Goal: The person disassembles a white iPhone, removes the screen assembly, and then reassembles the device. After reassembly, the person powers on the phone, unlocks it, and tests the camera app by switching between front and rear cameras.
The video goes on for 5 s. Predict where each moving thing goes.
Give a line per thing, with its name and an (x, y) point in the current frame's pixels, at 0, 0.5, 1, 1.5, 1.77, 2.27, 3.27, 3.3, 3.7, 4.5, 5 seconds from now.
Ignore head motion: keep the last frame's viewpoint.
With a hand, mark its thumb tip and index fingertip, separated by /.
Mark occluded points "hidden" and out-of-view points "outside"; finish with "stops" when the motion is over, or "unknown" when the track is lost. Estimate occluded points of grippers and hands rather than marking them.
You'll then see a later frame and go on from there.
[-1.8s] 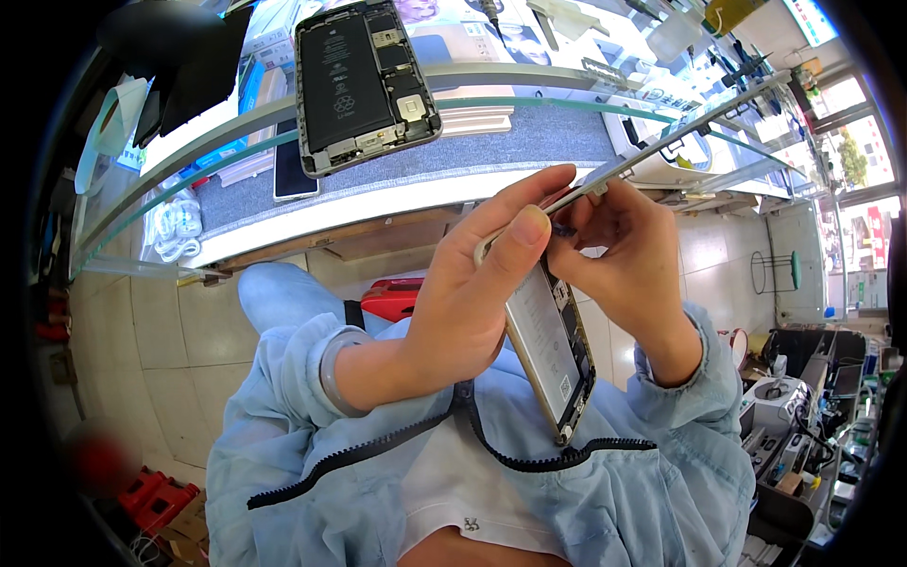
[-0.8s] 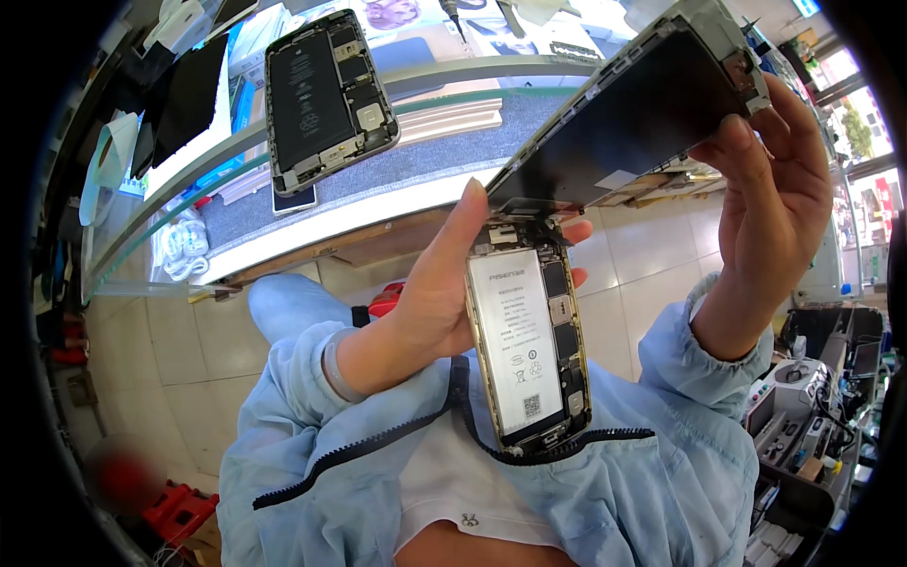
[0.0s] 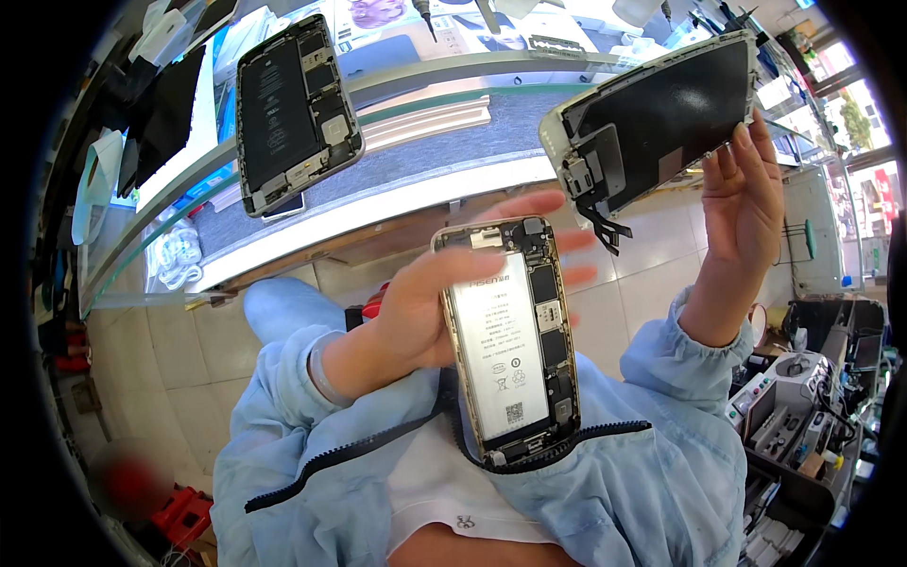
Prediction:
white iPhone screen assembly: (655, 125) (661, 133) (674, 141) (677, 143) (705, 147) (700, 192) outside outside outside stops
phone body with white battery: (507, 340) (513, 282) (531, 253) (539, 251) (526, 216) (528, 134) stops
left hand: (503, 257)/(559, 204) (516, 309)/(547, 241) (524, 279)/(544, 229) (534, 275)/(546, 233) (528, 228)/(529, 201) (532, 140)/(517, 118) (276, 24)/(282, 16) (278, 22)/(281, 20) (262, 37)/(228, 58) (242, 19)/(246, 32) (254, 14)/(223, 53)
right hand: (749, 140)/(744, 104) (730, 144)/(722, 113) (719, 152)/(712, 124) (716, 154)/(708, 128) (732, 168)/(726, 145) (727, 219)/(726, 199) unknown

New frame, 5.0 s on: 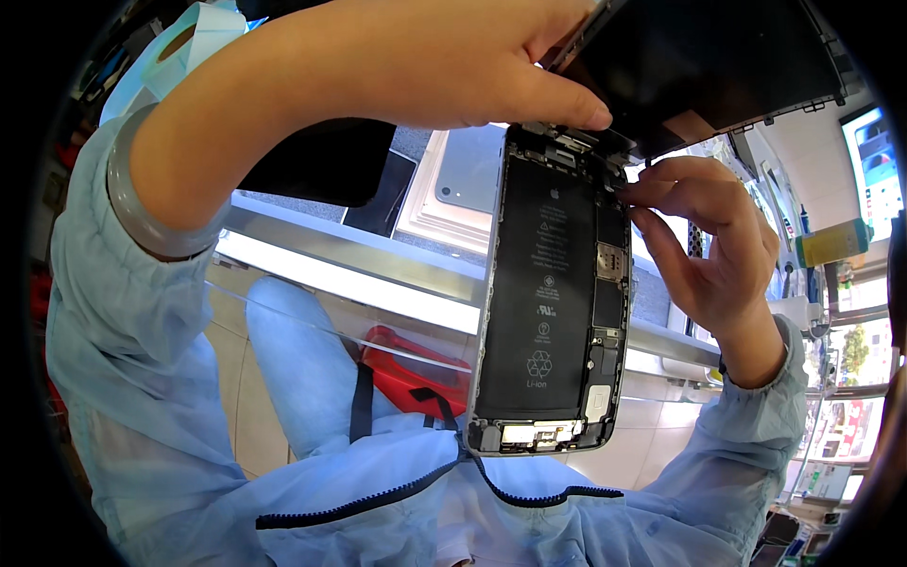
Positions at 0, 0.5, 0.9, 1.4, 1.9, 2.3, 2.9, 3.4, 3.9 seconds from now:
white iPhone screen assembly: (694, 68) (696, 68) (696, 69) (697, 65) (688, 61) (667, 50) stops
left hand: (609, 119)/(514, 102) (614, 120)/(528, 103) (629, 123)/(549, 106) (621, 130)/(536, 106) (578, 125)/(577, 89) (583, 120)/(551, 103) (586, 114)/(554, 95) (596, 118)/(566, 100) (585, 118)/(554, 105)
right hand: (642, 208)/(662, 191) (641, 206)/(658, 174) (644, 202)/(658, 169) (650, 207)/(660, 168) (641, 207)/(648, 175) (628, 207)/(649, 181) (650, 201)/(664, 174) (648, 214)/(648, 196) (651, 210)/(652, 192)

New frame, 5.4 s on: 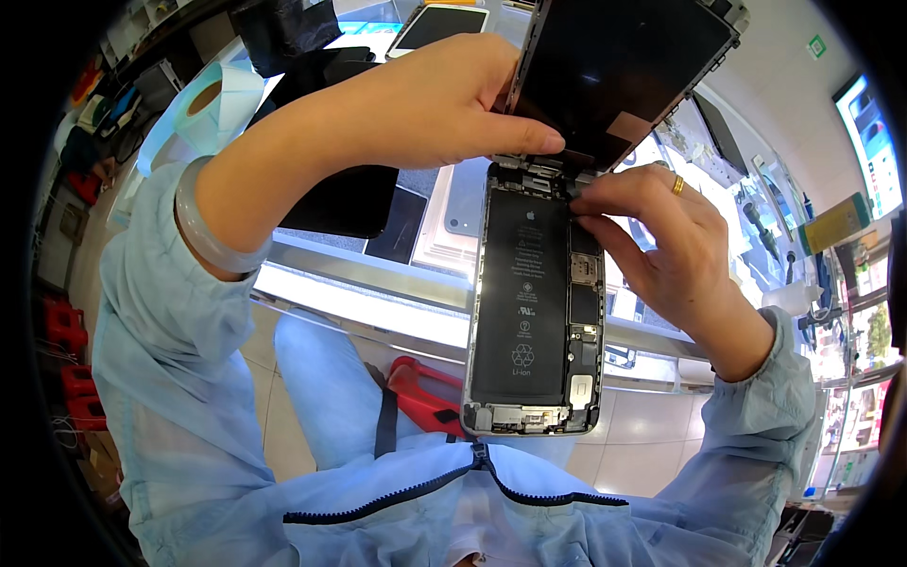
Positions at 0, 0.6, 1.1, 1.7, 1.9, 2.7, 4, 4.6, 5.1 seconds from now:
white iPhone screen assembly: (621, 71) (632, 74) (632, 74) (641, 72) (644, 74) (624, 76) (616, 72) (621, 77) (616, 115)
left hand: (542, 153)/(543, 121) (538, 154)/(536, 126) (536, 150)/(521, 132) (534, 147)/(533, 126) (535, 148)/(535, 126) (553, 154)/(510, 142) (550, 154)/(500, 134) (558, 155)/(500, 133) (548, 175)/(527, 151)
right hand: (594, 219)/(600, 192) (604, 224)/(607, 195) (608, 232)/(598, 207) (611, 227)/(601, 195) (610, 228)/(600, 196) (608, 230)/(598, 200) (577, 444)/(633, 343) (586, 403)/(611, 342) (588, 432)/(639, 353)

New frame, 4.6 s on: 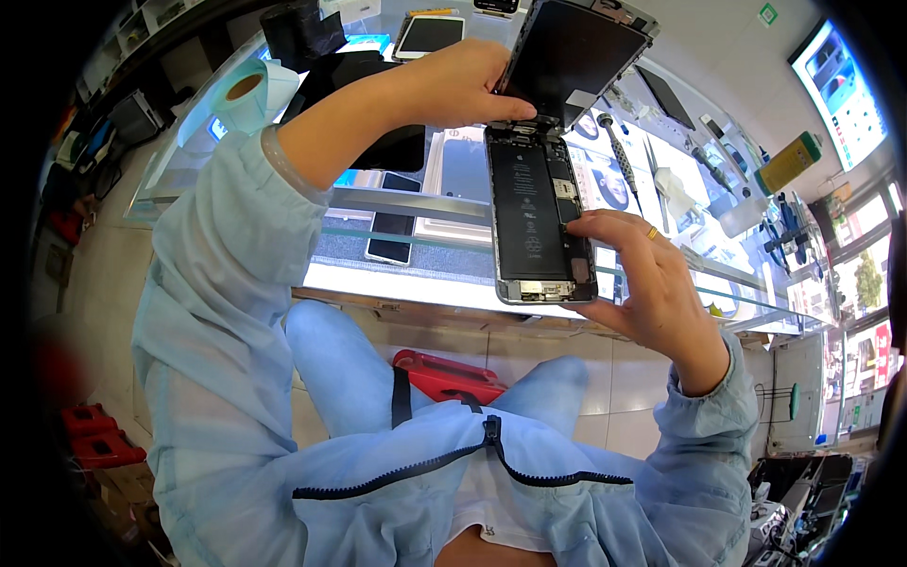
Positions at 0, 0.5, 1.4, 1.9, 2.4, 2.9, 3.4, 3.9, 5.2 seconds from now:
white iPhone screen assembly: (570, 60) (569, 86) (529, 227) (552, 341) (502, 390) (489, 391) stops
iPhone body with black battery: (539, 215) (539, 215) (532, 234) (552, 340) (501, 388) (489, 390) stops
left hand: (531, 118)/(487, 109) (526, 132)/(508, 119) (539, 146)/(516, 127) (531, 194)/(558, 191) (437, 307)/(553, 346) (428, 300)/(529, 332) (437, 292)/(521, 328) (442, 292)/(518, 321) (445, 296)/(518, 323)
right hand: (585, 300)/(591, 231) (591, 310)/(612, 227) (572, 312)/(598, 274) (558, 428)/(589, 366) (520, 457)/(538, 406) (548, 361)/(537, 325) stops

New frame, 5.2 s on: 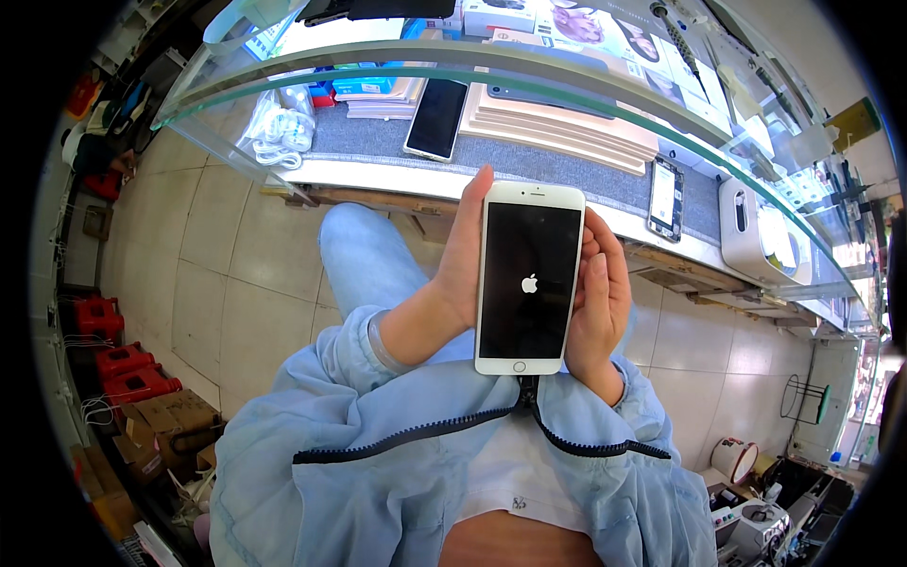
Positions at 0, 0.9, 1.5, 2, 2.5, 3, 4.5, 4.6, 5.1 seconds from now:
white iPhone screen assembly: (530, 279) (532, 256) (547, 232) (501, 144) (479, 136) (450, 125) (593, 236) (587, 230) (567, 235)
iPhone body with black battery: (530, 279) (532, 256) (547, 232) (501, 144) (479, 136) (450, 125) (593, 236) (587, 230) (567, 235)
left hand: (481, 167)/(565, 205) (471, 125)/(604, 180) (442, 94)/(612, 138) (372, 122)/(550, 127) (368, 135)/(529, 129) (330, 150)/(509, 125) (576, 293)/(605, 230) (579, 305)/(587, 204) (507, 220)/(552, 211)
right hand: (599, 255)/(587, 210) (583, 272)/(522, 270) (627, 249)/(546, 235) (633, 103)/(626, 99) outside outside (675, 247)/(672, 209) (655, 253)/(642, 204) (600, 272)/(625, 215)

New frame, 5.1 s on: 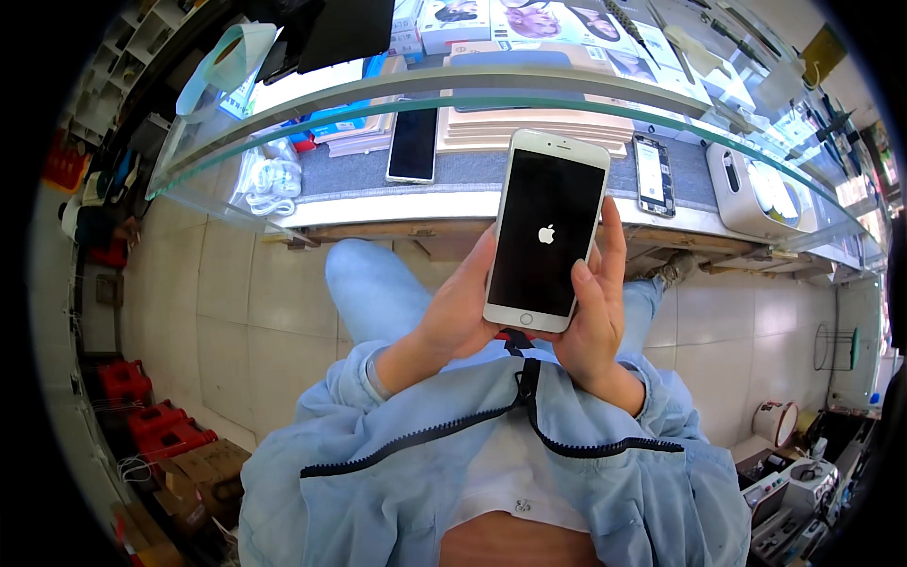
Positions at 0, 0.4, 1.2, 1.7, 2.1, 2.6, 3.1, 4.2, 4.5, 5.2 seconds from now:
white iPhone screen assembly: (547, 232) (524, 230) (542, 237) stops
iPhone body with black battery: (547, 232) (524, 230) (542, 237) stops
left hand: (484, 230)/(531, 212) (470, 229)/(515, 212) (523, 259)/(523, 212) (535, 291)/(523, 216) (538, 302)/(524, 218) (533, 302)/(519, 215) (535, 287)/(519, 211) (479, 233)/(518, 213) (484, 231)/(522, 214) (487, 233)/(523, 215)
right hand: (584, 263)/(604, 201) (561, 254)/(573, 192) (570, 266)/(592, 205) (563, 270)/(584, 205) (562, 274)/(585, 206) (557, 282)/(585, 209) (558, 271)/(583, 203) (564, 263)/(582, 200) stops

